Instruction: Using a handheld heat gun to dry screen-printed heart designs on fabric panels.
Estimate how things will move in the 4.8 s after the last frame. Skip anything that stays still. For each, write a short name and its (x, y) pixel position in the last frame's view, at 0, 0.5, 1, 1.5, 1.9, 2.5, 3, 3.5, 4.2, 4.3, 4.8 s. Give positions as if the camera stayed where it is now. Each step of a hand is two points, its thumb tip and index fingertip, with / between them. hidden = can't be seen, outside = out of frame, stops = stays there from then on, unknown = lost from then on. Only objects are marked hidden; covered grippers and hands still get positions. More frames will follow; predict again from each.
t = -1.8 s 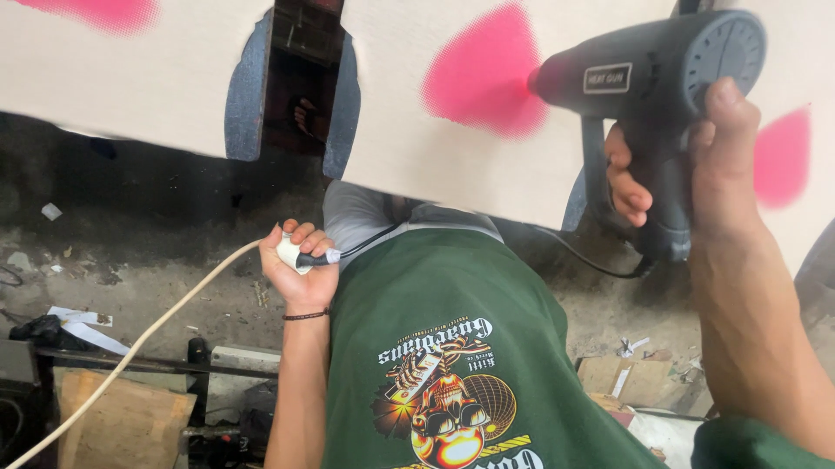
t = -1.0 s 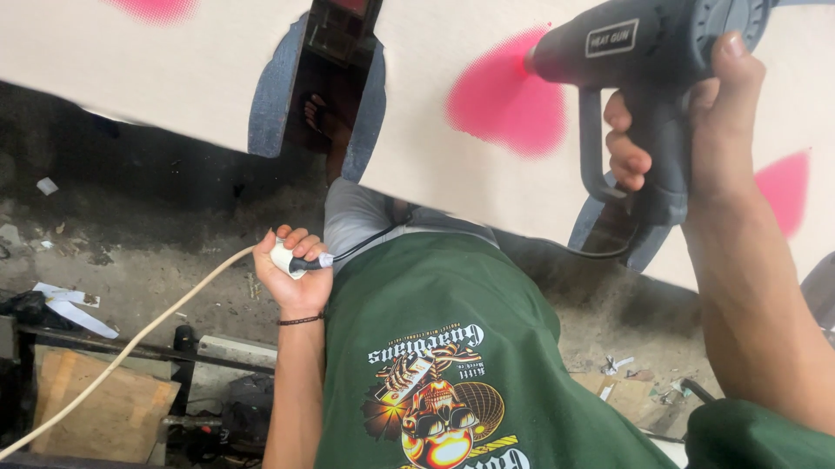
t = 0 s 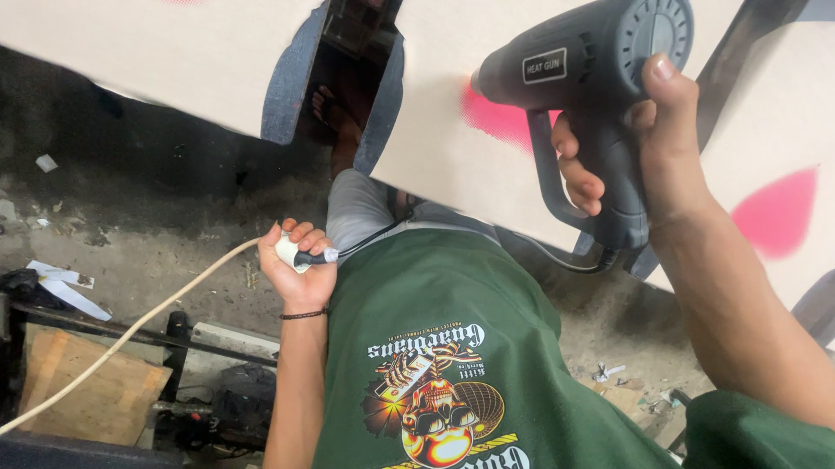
dark gray heat gun: (595, 91) (597, 88) (624, 133) (664, 161) (697, 130) (689, 55) (646, 60) (639, 46) (572, 92) (562, 116) (599, 135)
white extension socket with cream cord: (290, 253) (290, 255) (295, 250) (308, 241) (311, 233) (295, 238) (293, 239) (294, 244) (298, 244) stops
left hand: (279, 228)/(285, 233) (279, 232)/(285, 238) (285, 226)/(291, 231) (301, 215)/(306, 222) (306, 207)/(310, 215) (286, 212)/(290, 219) (285, 213)/(289, 220) (286, 219)/(290, 225) (289, 219)/(294, 226) (288, 219)/(293, 226) (296, 218)/(302, 225)
right hand: (656, 59)/(548, 106) (651, 67)/(570, 145) (679, 120)/(579, 143) (734, 161)/(631, 188) (777, 117)/(656, 127) (785, 15)/(652, 49) (719, 17)/(598, 64) (697, 2)/(598, 56) (622, 58)/(533, 109) (604, 91)/(514, 129) (642, 123)/(574, 175)

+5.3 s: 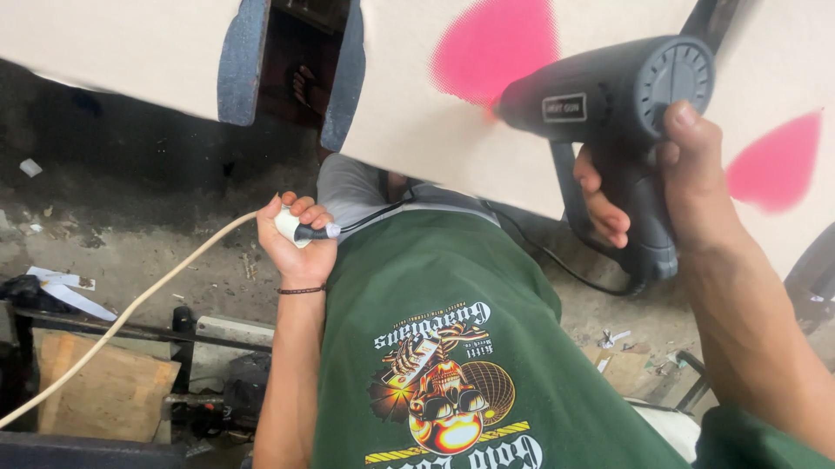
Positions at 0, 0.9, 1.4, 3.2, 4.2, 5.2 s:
dark gray heat gun: (613, 121) (661, 128) (704, 83) hidden outside outside
white extension socket with cream cord: (290, 225) (294, 212) (281, 224) (210, 204) outside outside
left hand: (279, 199)/(286, 206) (286, 185)/(291, 193) (270, 196)/(276, 205) (191, 177)/(195, 184) outside outside
right hand: (676, 107)/(591, 178) (740, 118)/(628, 195) (787, 58)/(672, 135) unknown

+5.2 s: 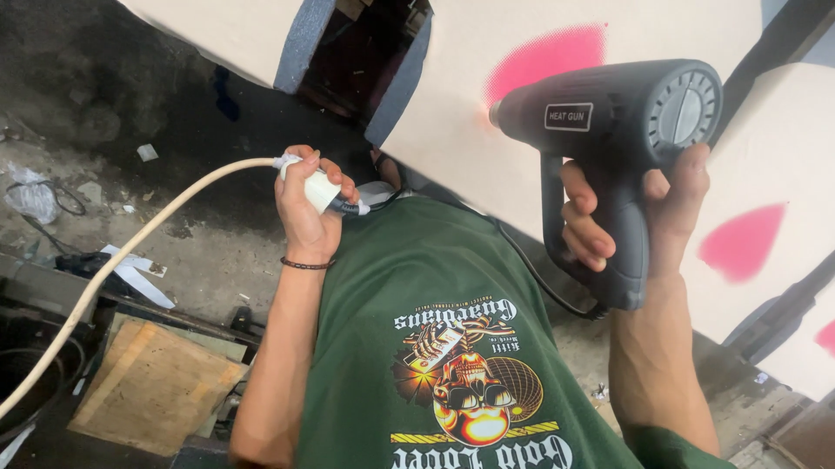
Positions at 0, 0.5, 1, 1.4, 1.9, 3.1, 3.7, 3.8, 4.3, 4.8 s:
dark gray heat gun: (607, 141) (636, 101) (656, 69) (670, 41) (636, 123) (643, 179) (682, 193) (673, 200) (713, 185) (708, 210)
white extension socket with cream cord: (316, 186) (323, 185) (325, 179) (322, 180) (324, 181) (337, 177) (354, 172) (358, 174) (376, 173) (387, 165)
left hand: (315, 160)/(312, 161) (323, 158)/(320, 160) (326, 150)/(322, 153) (322, 152)/(318, 154) (325, 153)/(323, 153) (340, 152)/(337, 151) (359, 145)/(355, 147) (362, 147)/(358, 148) (385, 148)/(376, 149) (400, 140)/(389, 142)
right hand: (709, 149)/(594, 150) (732, 112)/(665, 176) (755, 70)/(608, 75) (772, 39)/(621, 63) (734, 129)/(650, 179) (732, 193)/(656, 184) (767, 220)/(647, 189) (758, 227)/(649, 220) (793, 219)/(670, 174) (796, 243)/(666, 198)

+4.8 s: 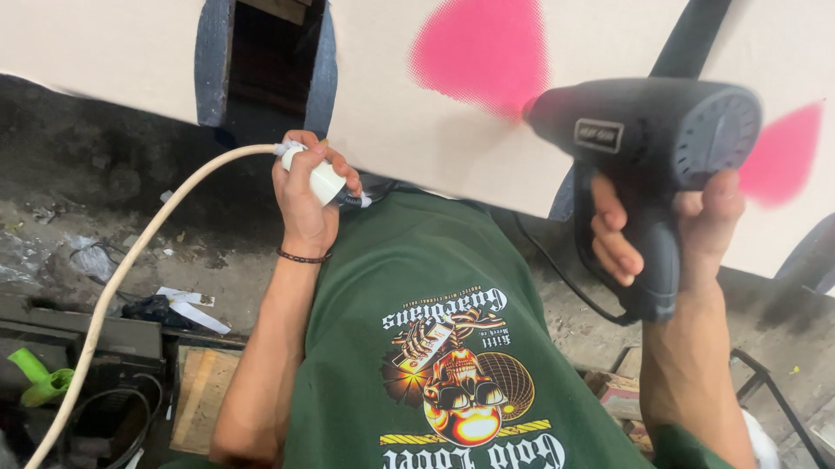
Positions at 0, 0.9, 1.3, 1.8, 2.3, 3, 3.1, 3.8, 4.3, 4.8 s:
dark gray heat gun: (639, 154) (628, 104) (611, 65) (549, 57) (503, 17) (627, 44) (622, 64) (646, 112) (687, 86) (681, 49)
white extension socket with cream cord: (320, 177) (312, 172) (308, 172) (298, 174) (296, 174) (305, 167) (309, 169) (309, 168) (304, 164) (297, 166)
left hand: (324, 149)/(316, 153) (315, 144)/(309, 148) (308, 142)/(302, 148) (297, 143)/(292, 148) (292, 143)/(288, 148) (304, 136)/(299, 142) (309, 134)/(303, 141) (312, 138)/(304, 145) (305, 135)/(298, 140) (294, 138)/(290, 142)
right hand: (728, 178)/(605, 146) (723, 117)/(587, 118) (706, 61)/(673, 114) (644, 28)/(586, 55) outside/(540, 47) (724, 27)/(670, 76) (725, 41)/(586, 81) (763, 107)/(633, 164) (792, 93)/(696, 105) (807, 28)/(716, 30)

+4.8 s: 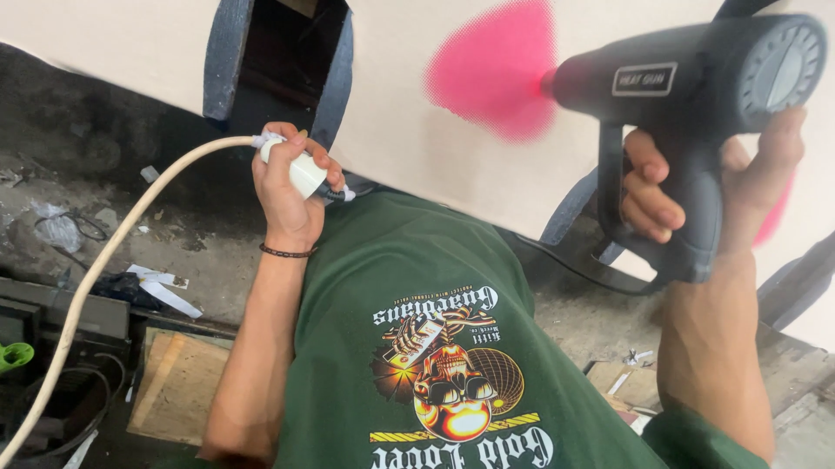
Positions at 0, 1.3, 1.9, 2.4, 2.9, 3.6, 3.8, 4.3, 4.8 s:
dark gray heat gun: (684, 107) (591, 32) (625, 13) (661, 14) (632, 49) (670, 62) (679, 53) (682, 100) (703, 16)
left hand: (302, 141)/(297, 144) (293, 145)/(290, 150) (296, 141)/(291, 146) (292, 137)/(288, 142) (295, 139)/(288, 144) (306, 137)/(300, 140) (310, 136)/(304, 141) (316, 132)/(310, 137) (304, 135)/(299, 140)
right hand: (799, 109)/(716, 93) outside/(553, 14) outside/(627, 3) outside (765, 8)/(686, 95) (758, 63)/(752, 69) (797, 43)/(676, 80) (789, 107)/(658, 97) outside/(765, 24)

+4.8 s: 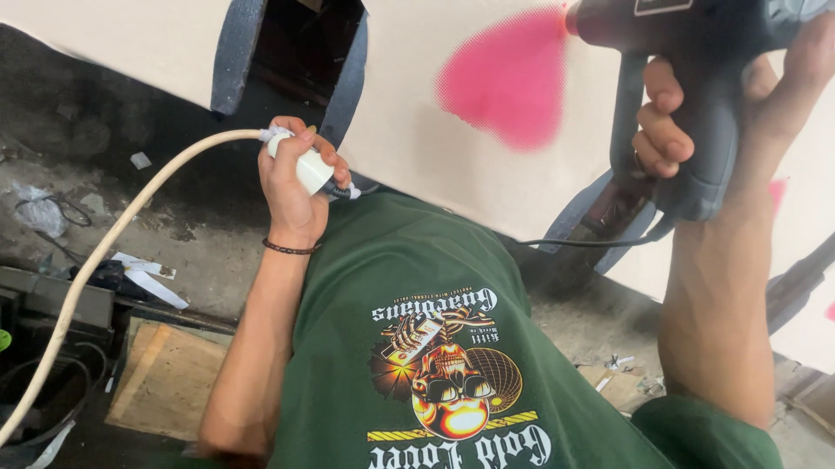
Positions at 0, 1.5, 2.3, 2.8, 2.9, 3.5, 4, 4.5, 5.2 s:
dark gray heat gun: (705, 42) (671, 12) (644, 192) (641, 137) (674, 147) (701, 66) (683, 108) (744, 368) outside
white extension socket with cream cord: (307, 165) (278, 179) (300, 169) (280, 178) (276, 179) (233, 208) (215, 238) (251, 232) (102, 221)
left hand: (311, 136)/(305, 140) (278, 148)/(274, 153) (304, 140)/(298, 143) (283, 148)/(277, 152) (280, 149)/(275, 151) (231, 182)/(227, 183) (207, 216)/(205, 215) (257, 205)/(249, 209) (131, 196)/(114, 196)
right hand: (825, 27)/(762, 53) outside (732, 212)/(622, 218) (734, 164)/(610, 137) (766, 173)/(683, 168) (818, 88)/(653, 55) (783, 125)/(650, 85) outside outside

